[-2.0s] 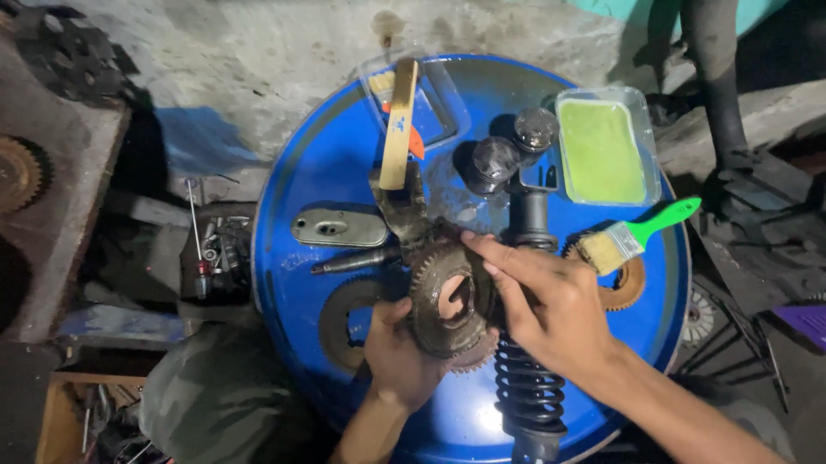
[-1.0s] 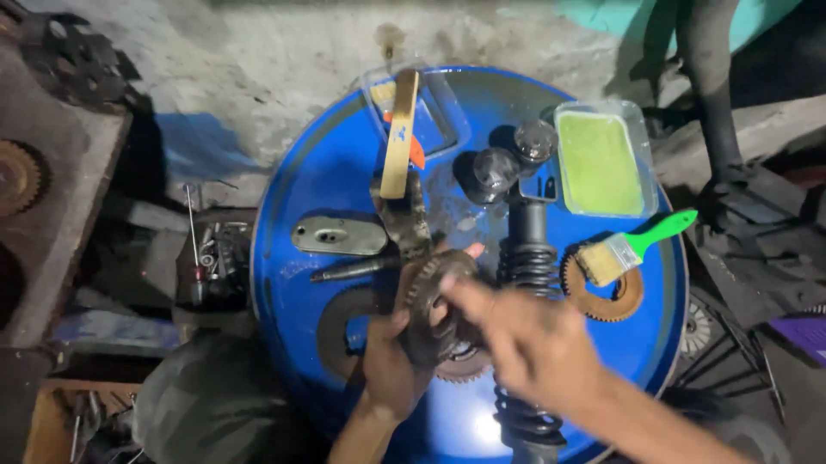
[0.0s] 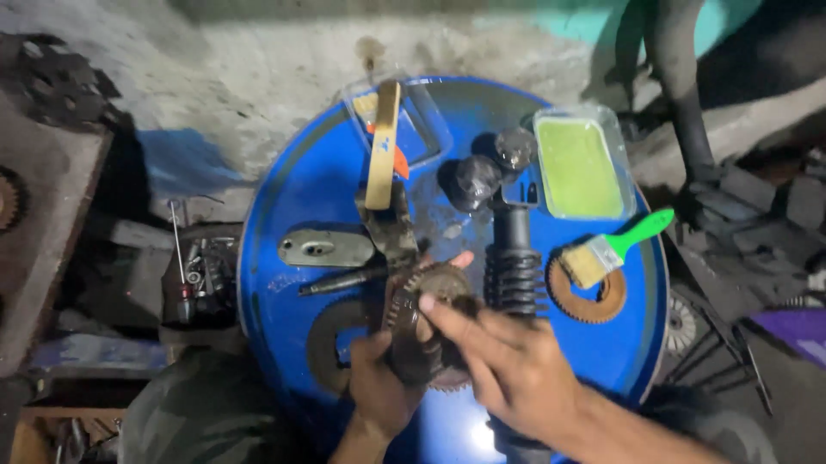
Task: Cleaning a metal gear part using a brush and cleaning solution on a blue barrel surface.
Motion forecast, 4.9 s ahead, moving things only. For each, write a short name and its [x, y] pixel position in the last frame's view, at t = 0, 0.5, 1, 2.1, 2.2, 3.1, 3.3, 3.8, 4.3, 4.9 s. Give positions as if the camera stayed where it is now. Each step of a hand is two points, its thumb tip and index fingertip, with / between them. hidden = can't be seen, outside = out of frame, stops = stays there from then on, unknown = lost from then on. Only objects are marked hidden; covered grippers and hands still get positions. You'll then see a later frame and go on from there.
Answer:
small black toothbrush-style brush: [462, 307] [456, 302] hidden [492, 259] hidden hidden hidden [478, 256] [617, 184] [546, 222]
left hand: [384, 332]/[409, 272] [385, 328]/[428, 273] [378, 301]/[425, 270] [390, 321]/[442, 283] [389, 319]/[443, 308] [377, 313]/[429, 293] [380, 313]/[421, 300] [339, 305]/[434, 292] [379, 294]/[457, 258] [382, 291]/[450, 258]
right hand: [464, 336]/[435, 299] [457, 333]/[430, 296] [467, 385]/[482, 406] [491, 282]/[468, 247] [494, 311]/[461, 299] [489, 334]/[454, 310] [476, 285]/[451, 282] [483, 279]/[461, 246] [612, 195]/[599, 168] [558, 223]/[539, 242]

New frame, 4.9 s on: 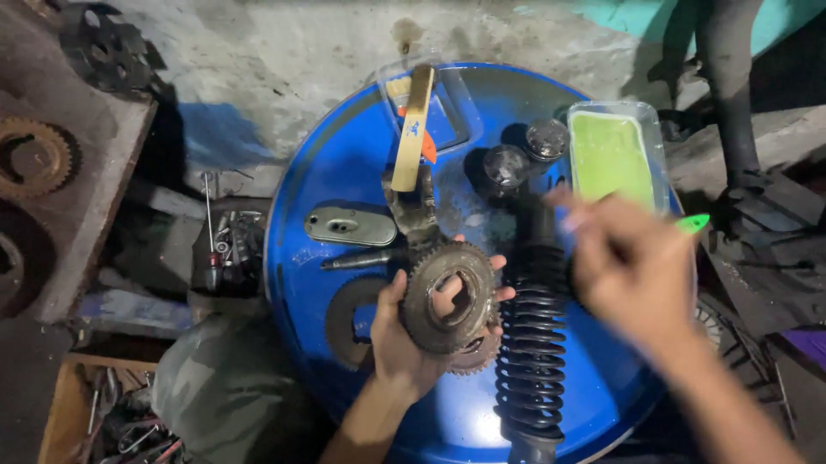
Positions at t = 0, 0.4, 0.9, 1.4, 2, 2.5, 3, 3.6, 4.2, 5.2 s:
metal gear with thick hub: [449, 298] [450, 304] [444, 298] [437, 303] [450, 304] [443, 311] [449, 316] [449, 316] [445, 316] [457, 315]
small black toothbrush-style brush: [574, 217] [465, 276] [472, 277] [487, 282] [482, 294] [477, 297] [485, 285] [486, 285] [483, 290] hidden
left hand: [403, 272]/[473, 246] [405, 286]/[456, 267] [402, 293]/[459, 256] [397, 300]/[449, 271] [417, 319]/[427, 265] [419, 327]/[449, 271] [420, 345]/[444, 278] [420, 334]/[443, 277] [414, 338]/[444, 274] [361, 286]/[452, 268]
right hand: [586, 219]/[565, 237] [488, 293]/[451, 285] [474, 302]/[453, 274] [491, 293]/[483, 267] [484, 279]/[512, 334] [482, 276]/[526, 330] [488, 275]/[538, 323] [489, 264]/[541, 305] [486, 271]/[533, 319] [462, 325]/[487, 374]

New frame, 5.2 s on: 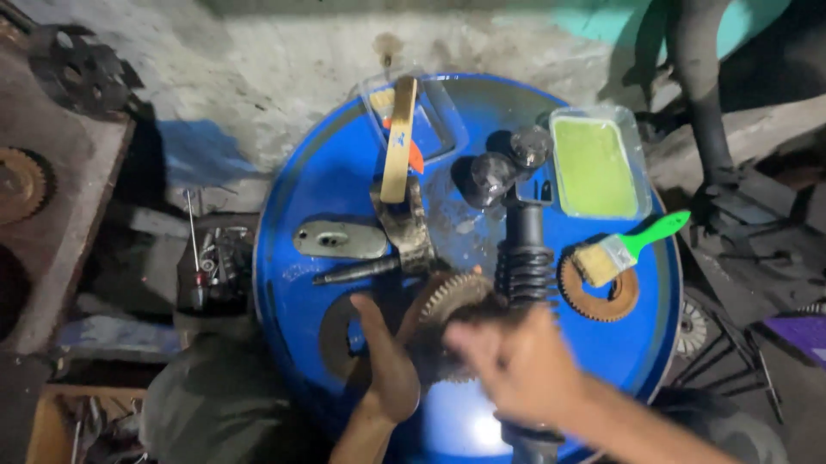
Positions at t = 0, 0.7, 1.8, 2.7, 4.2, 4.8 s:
metal gear with thick hub: [452, 322] [447, 319] [446, 316] [445, 293] [450, 302] [446, 314]
small black toothbrush-style brush: hidden hidden [561, 217] [617, 181] [551, 247] [489, 296]
left hand: [353, 301]/[444, 276] [424, 308]/[452, 270] [385, 293]/[471, 254] [388, 268]/[472, 251] [381, 292]/[481, 254] [394, 317]/[456, 261]
right hand: [458, 333]/[486, 381] [467, 300]/[501, 356] [560, 213]/[572, 242] [630, 194]/[620, 177] [566, 256]/[560, 245] [501, 313]/[484, 290]

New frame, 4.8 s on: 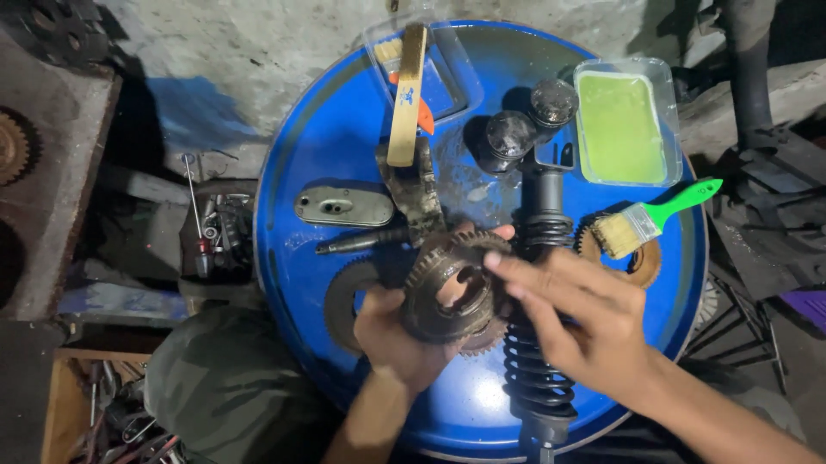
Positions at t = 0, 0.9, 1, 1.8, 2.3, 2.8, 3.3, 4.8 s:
metal gear with thick hub: [457, 286] [454, 282] [450, 287] [460, 297] [489, 312] [484, 315] [486, 320] [474, 316]
small black toothbrush-style brush: [506, 268] hidden hidden [507, 275] [565, 228] [539, 243] [543, 233] [537, 255]
left hand: [402, 287]/[469, 229] [403, 280]/[446, 301] [401, 282]/[444, 229] [412, 288]/[457, 267] [457, 296]/[493, 265] [460, 301]/[491, 269] [462, 309]/[487, 288] [436, 303]/[480, 277]
right hand: [518, 286]/[501, 261] [472, 275]/[471, 301] [478, 287]/[459, 273] [481, 282]/[481, 281] [580, 183]/[614, 249] [558, 194]/[582, 251] [576, 194]/[594, 245] [580, 219]/[601, 263]

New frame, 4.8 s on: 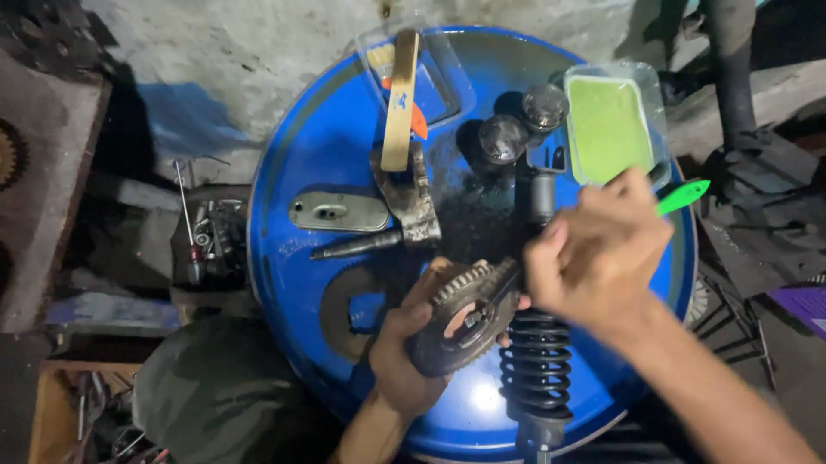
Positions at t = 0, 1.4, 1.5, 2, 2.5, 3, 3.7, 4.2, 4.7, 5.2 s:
metal gear with thick hub: [466, 318] [437, 285] [439, 291] [438, 307] [448, 307] [442, 312] stops
small black toothbrush-style brush: [527, 258] [545, 225] [531, 235] [487, 282] [480, 287] [473, 292] [479, 292] [484, 292] [488, 285] [487, 283]
left hand: [427, 307]/[471, 280] [381, 272]/[444, 219] [378, 275]/[446, 225] [399, 302]/[448, 259] [406, 305]/[455, 241] [408, 315]/[449, 261] [405, 307]/[461, 254] [407, 320]/[438, 270] stops
right hand: [568, 222]/[589, 265] [545, 228]/[541, 200] [532, 250]/[535, 215] [494, 288]/[492, 263] [467, 309]/[458, 282] [486, 303]/[484, 270] [479, 310]/[464, 288] [499, 299]/[491, 271] [497, 290]/[496, 259] [503, 298]/[497, 264]

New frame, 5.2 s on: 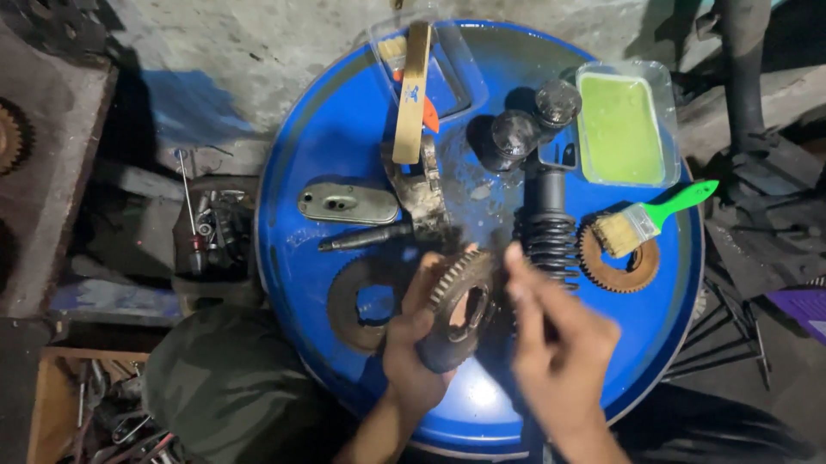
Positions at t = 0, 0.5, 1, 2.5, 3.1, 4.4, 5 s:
metal gear with thick hub: [458, 309] [455, 310] [460, 304] [468, 307] [450, 277] [466, 292] [469, 293]
small black toothbrush-style brush: [505, 276] [481, 293] [455, 312] [686, 144] [662, 121] [496, 260] [501, 235]
left hand: [426, 313]/[451, 262] [416, 303]/[466, 252] [420, 297]/[489, 258] [402, 281]/[520, 264] [390, 247]/[488, 223] [422, 257]/[463, 245] [418, 250]/[486, 251]
right hand: [520, 291]/[516, 256] [498, 298]/[483, 279] [465, 322]/[455, 289] [698, 158]/[681, 123] [677, 131]/[671, 112] [501, 269]/[476, 278] [500, 244]/[521, 270]

